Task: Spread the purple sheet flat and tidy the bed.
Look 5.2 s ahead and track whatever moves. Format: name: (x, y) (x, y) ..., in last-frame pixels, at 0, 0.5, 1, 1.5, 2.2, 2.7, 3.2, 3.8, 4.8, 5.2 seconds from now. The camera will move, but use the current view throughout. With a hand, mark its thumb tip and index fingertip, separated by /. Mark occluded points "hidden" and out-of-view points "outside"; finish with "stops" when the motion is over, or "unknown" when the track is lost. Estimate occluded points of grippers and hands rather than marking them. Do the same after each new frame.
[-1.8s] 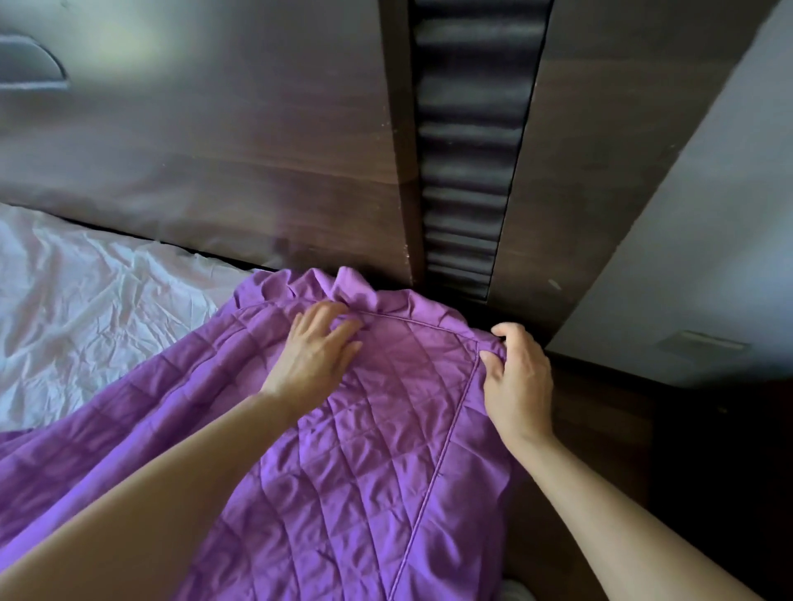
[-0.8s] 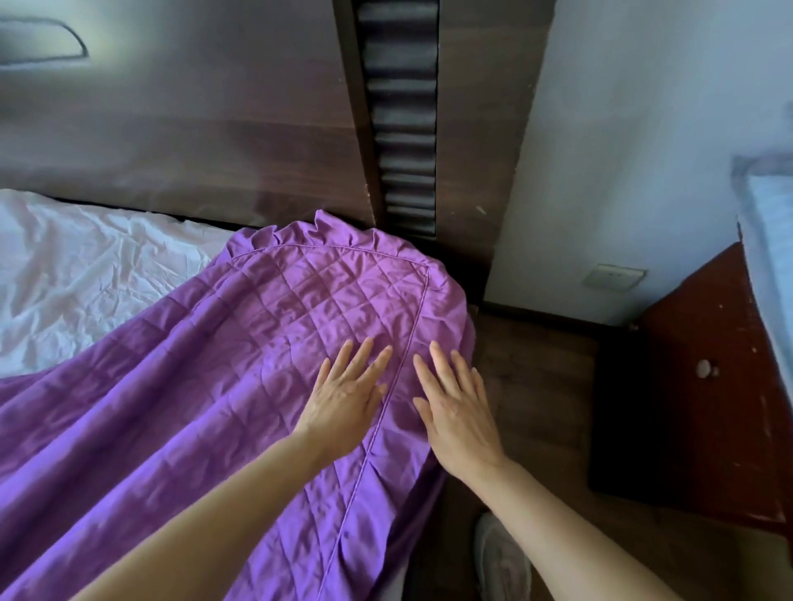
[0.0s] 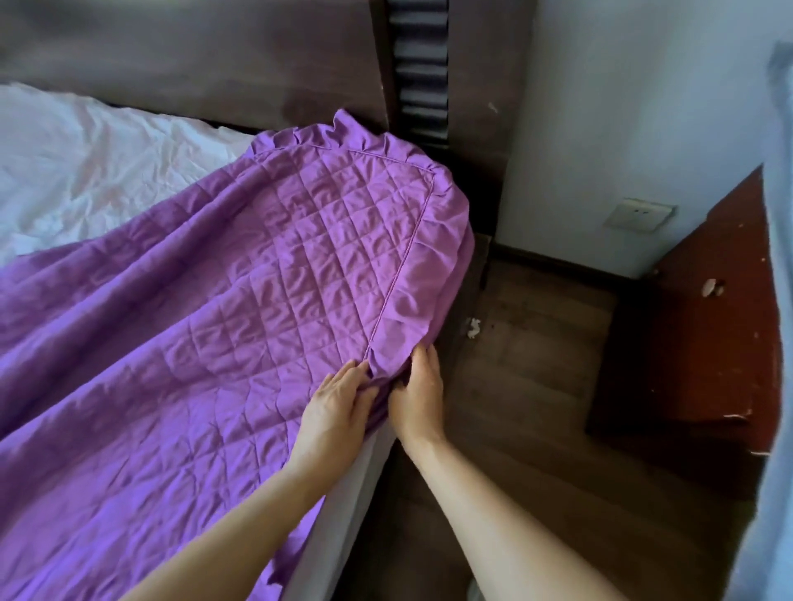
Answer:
purple quilted sheet with ruffled edge: (192, 341) (153, 394) (11, 541) outside outside outside outside outside outside outside
left hand: (368, 383)/(375, 368) (320, 484)/(326, 419) outside/(215, 571) outside outside outside outside outside outside outside
right hand: (401, 389)/(401, 341) (387, 431)/(359, 370) outside/(260, 567) outside outside outside outside outside outside outside

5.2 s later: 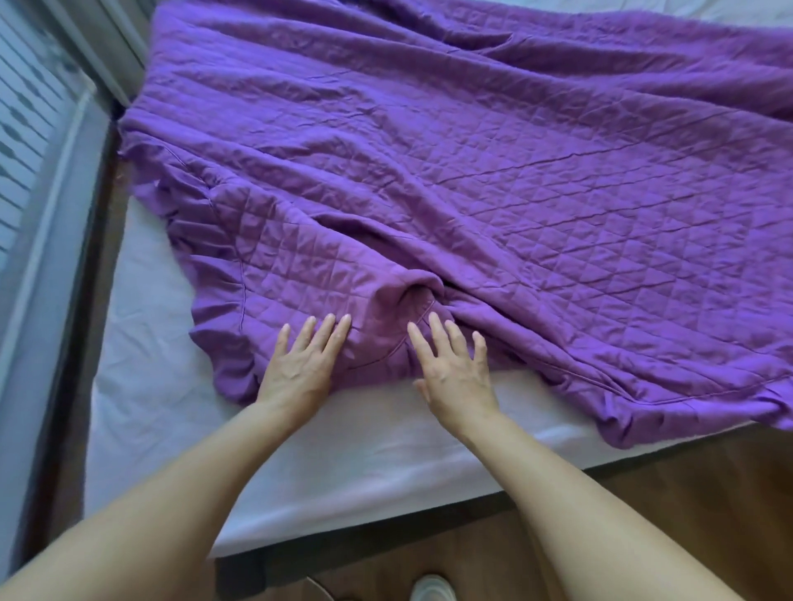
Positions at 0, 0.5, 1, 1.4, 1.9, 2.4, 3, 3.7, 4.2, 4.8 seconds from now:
purple quilted sheet with ruffled edge: (477, 186) (419, 202) (319, 241) (277, 251) (272, 263) (270, 289) (290, 316) (292, 371) (269, 446) (268, 397)
left hand: (321, 365)/(343, 314) (206, 375)/(270, 360) (115, 473)/(160, 444) (56, 499)/(62, 486) (84, 432)/(95, 382) (58, 469)/(73, 434) (104, 536)/(118, 516) (198, 431)/(200, 423) (205, 514)/(213, 478) (188, 411)/(191, 428)
right hand: (423, 380)/(417, 323) (340, 398)/(337, 401) (256, 504)/(236, 470) (237, 510)/(232, 508) (188, 519)/(177, 499) (212, 553)/(202, 492) (294, 527)/(279, 500) (316, 441)/(302, 436) (298, 471)/(304, 457) (292, 429)/(293, 403)

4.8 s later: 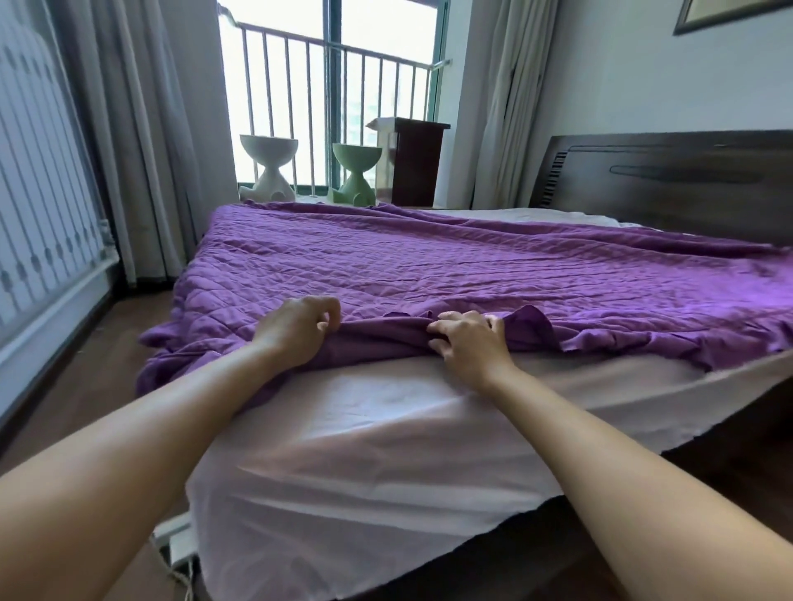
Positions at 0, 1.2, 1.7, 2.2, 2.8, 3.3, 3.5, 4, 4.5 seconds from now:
purple quilted sheet with ruffled edge: (428, 273) (417, 265) (420, 262) (423, 258) (440, 268) (461, 289) (460, 293) (463, 301) (475, 299)
left hand: (327, 320)/(334, 328) (345, 313)/(360, 314) (364, 328)/(366, 336) (373, 320)/(371, 323) (366, 377)/(371, 388) (387, 421)/(401, 443) (394, 453)/(407, 462) (385, 442)/(389, 473) (367, 452)/(398, 433)
right hand: (430, 335)/(424, 321) (428, 319)/(426, 312) (402, 329)/(404, 318) (414, 332)/(421, 322) (454, 377)/(444, 378) (477, 413)/(465, 405) (502, 416)/(486, 435) (516, 442)/(495, 451) (505, 398)/(485, 403)

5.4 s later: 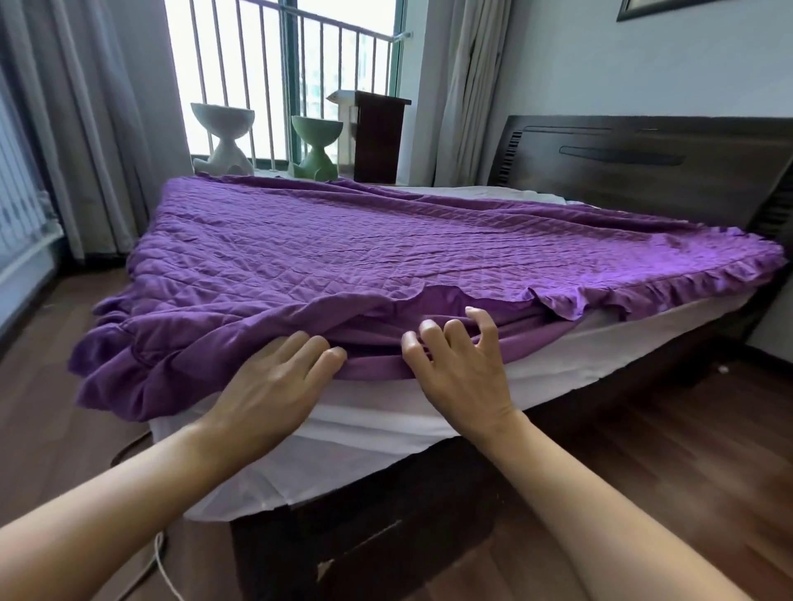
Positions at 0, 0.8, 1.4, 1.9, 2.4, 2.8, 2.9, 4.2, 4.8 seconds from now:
purple quilted sheet with ruffled edge: (384, 252) (387, 253) (385, 251) (389, 250) (385, 253) (388, 265) (380, 270) (381, 299) (393, 308)
left hand: (319, 359)/(338, 351) (345, 383)/(344, 345) (360, 314)/(358, 322) (339, 287)/(347, 298) (270, 324)/(283, 319) (210, 359)/(237, 342) (195, 371)/(227, 350) (151, 501)/(210, 451) (183, 548)/(218, 511)
right hand: (436, 329)/(419, 328) (417, 338)/(395, 328) (410, 329)/(397, 328) (425, 310)/(410, 313) (366, 322)/(358, 307) (449, 357)/(430, 323) (448, 369)/(427, 340) (404, 462)/(384, 442) (404, 488)/(402, 490)

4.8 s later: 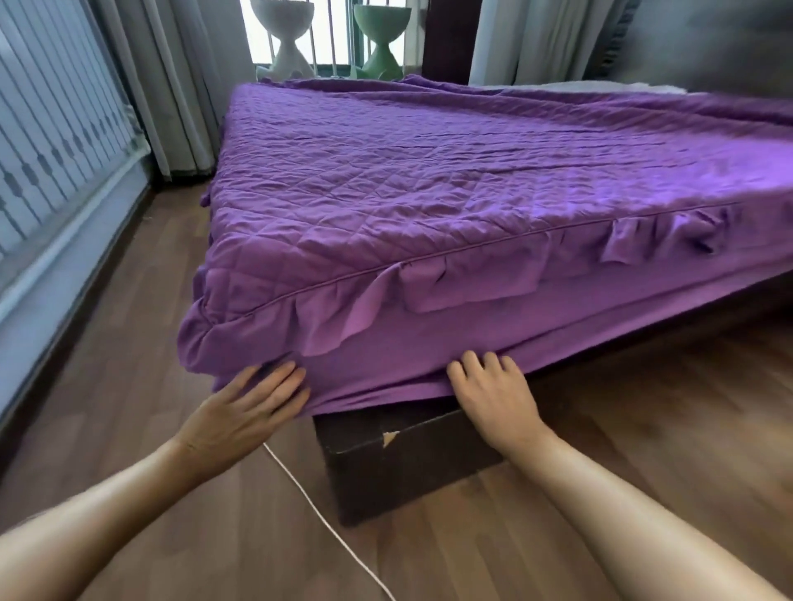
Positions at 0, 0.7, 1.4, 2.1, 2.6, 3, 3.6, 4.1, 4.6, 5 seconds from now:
purple quilted sheet with ruffled edge: (471, 192) (475, 193) (533, 158) (585, 154) (586, 157) (574, 175) stops
left hand: (272, 401)/(299, 378) (353, 396)/(366, 380) (475, 263)/(484, 245) (596, 246)/(607, 208) (613, 232)/(631, 201) (752, 206)/(781, 177) outside (756, 280)/(778, 265) (765, 236)/outside outside/(787, 246)
right hand: (470, 378)/(468, 380) (494, 396)/(473, 356) (605, 285)/(615, 228) (633, 260)/(633, 204) (640, 253)/(647, 202) outside outside outside outside outside

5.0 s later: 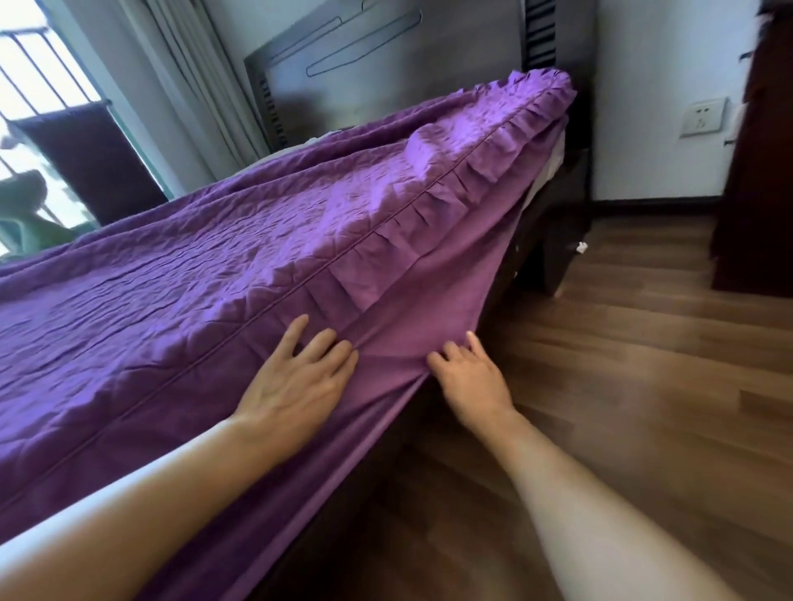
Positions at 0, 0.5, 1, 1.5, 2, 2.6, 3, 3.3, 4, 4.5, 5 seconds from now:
purple quilted sheet with ruffled edge: (223, 285) (228, 283) (204, 281) (126, 413) (126, 413) (126, 413) (126, 413) (126, 413) outside (103, 417) (103, 417)
left hand: (324, 377)/(339, 349) (333, 394)/(337, 387) (292, 339)/(315, 289) (256, 299)/(256, 255) (79, 194)/(121, 165) outside unknown
right hand: (444, 371)/(437, 372) (425, 384)/(402, 344) (382, 326)/(365, 272) (374, 300)/(345, 244) (217, 184)/(195, 130) outside unknown

